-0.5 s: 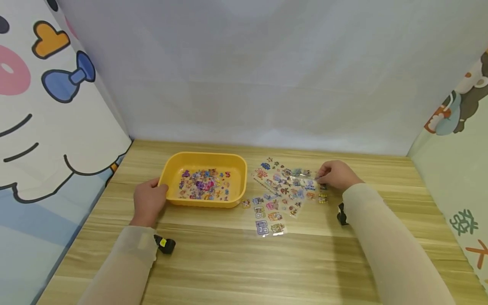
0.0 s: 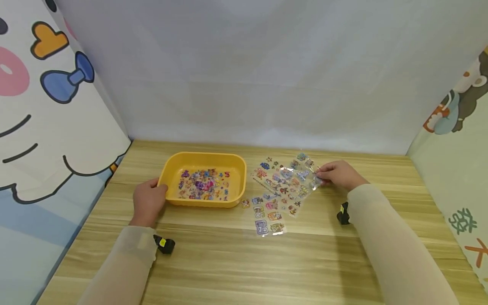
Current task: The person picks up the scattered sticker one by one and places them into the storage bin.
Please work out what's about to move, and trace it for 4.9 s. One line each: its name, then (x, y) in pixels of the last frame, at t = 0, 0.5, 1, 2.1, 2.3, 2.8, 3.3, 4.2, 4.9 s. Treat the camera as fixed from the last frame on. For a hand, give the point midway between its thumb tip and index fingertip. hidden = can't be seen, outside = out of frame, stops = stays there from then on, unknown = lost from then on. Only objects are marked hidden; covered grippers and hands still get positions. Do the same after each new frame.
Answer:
clear sticker sheet with blue cartoon figures: (302, 175) (298, 173) (300, 168) (277, 169) (273, 169) (249, 174) (232, 169) (211, 176) (198, 183)
right hand: (309, 174) (309, 175) (307, 170) (283, 178) (277, 180) (257, 181) (243, 177) (225, 178) (234, 179)

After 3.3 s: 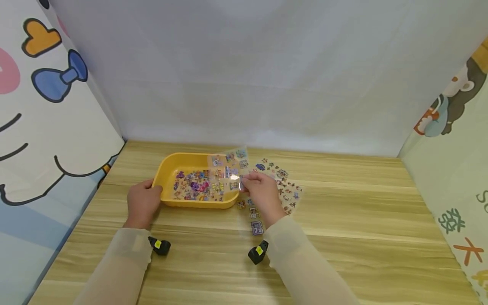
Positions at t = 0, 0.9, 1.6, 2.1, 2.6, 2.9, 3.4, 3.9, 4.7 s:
clear sticker sheet with blue cartoon figures: (228, 170) (207, 176) (193, 184) stops
right hand: (239, 178) (221, 179) (230, 180) (245, 182) (272, 190) (289, 192) (296, 189) (294, 188) (292, 187)

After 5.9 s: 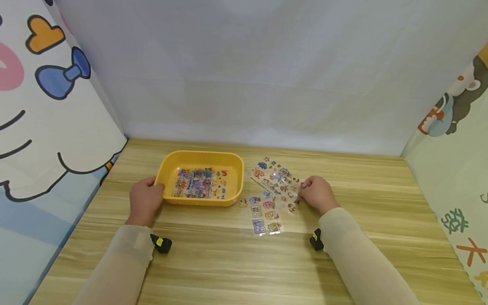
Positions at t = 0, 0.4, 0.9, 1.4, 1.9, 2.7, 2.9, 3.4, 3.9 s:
clear sticker sheet with small brown figures: (284, 191) (282, 187) (282, 183) (285, 170) (269, 167) (232, 169) (227, 170) (209, 172) (205, 178)
right hand: (294, 189) (294, 188) (294, 186) (291, 180) (278, 178) (244, 178) (238, 177) (220, 174) (217, 177)

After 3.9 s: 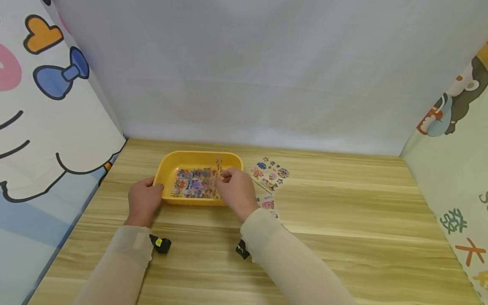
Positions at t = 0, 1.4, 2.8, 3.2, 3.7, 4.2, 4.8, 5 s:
clear sticker sheet with small brown figures: (204, 178) (195, 182) stops
right hand: (216, 177) (271, 170) (281, 174) (281, 173) (281, 173) (280, 174) stops

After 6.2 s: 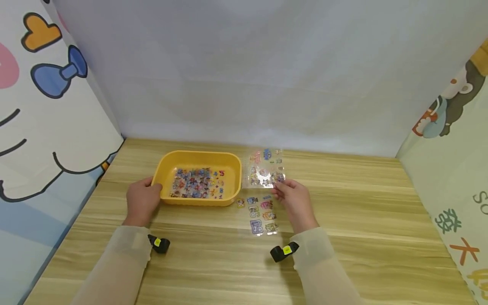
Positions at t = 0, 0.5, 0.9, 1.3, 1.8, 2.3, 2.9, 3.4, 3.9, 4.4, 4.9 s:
clear sticker sheet with stars and colorful cartoons: (266, 169) (235, 172) (226, 171) (219, 175) (221, 178) (206, 175) (194, 182) stops
right hand: (270, 181) (247, 185) (238, 181) (224, 177) (224, 173) (216, 170) (225, 171) (241, 173) (258, 184) (258, 194) (260, 199)

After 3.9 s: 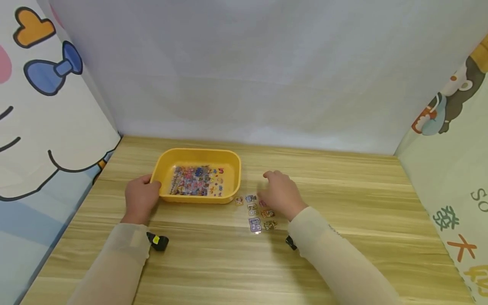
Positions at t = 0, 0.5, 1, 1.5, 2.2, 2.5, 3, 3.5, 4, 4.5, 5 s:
clear sticker sheet with square pastel stickers: (257, 213) (257, 213) (257, 213) (257, 213) (259, 210) (259, 209) (259, 192) (266, 185) (267, 179) (257, 175) (229, 173)
right hand: (257, 182) (257, 192) (259, 197) (260, 199) (262, 197) (264, 198) (269, 191) (276, 187) (279, 181) (269, 176) (244, 174)

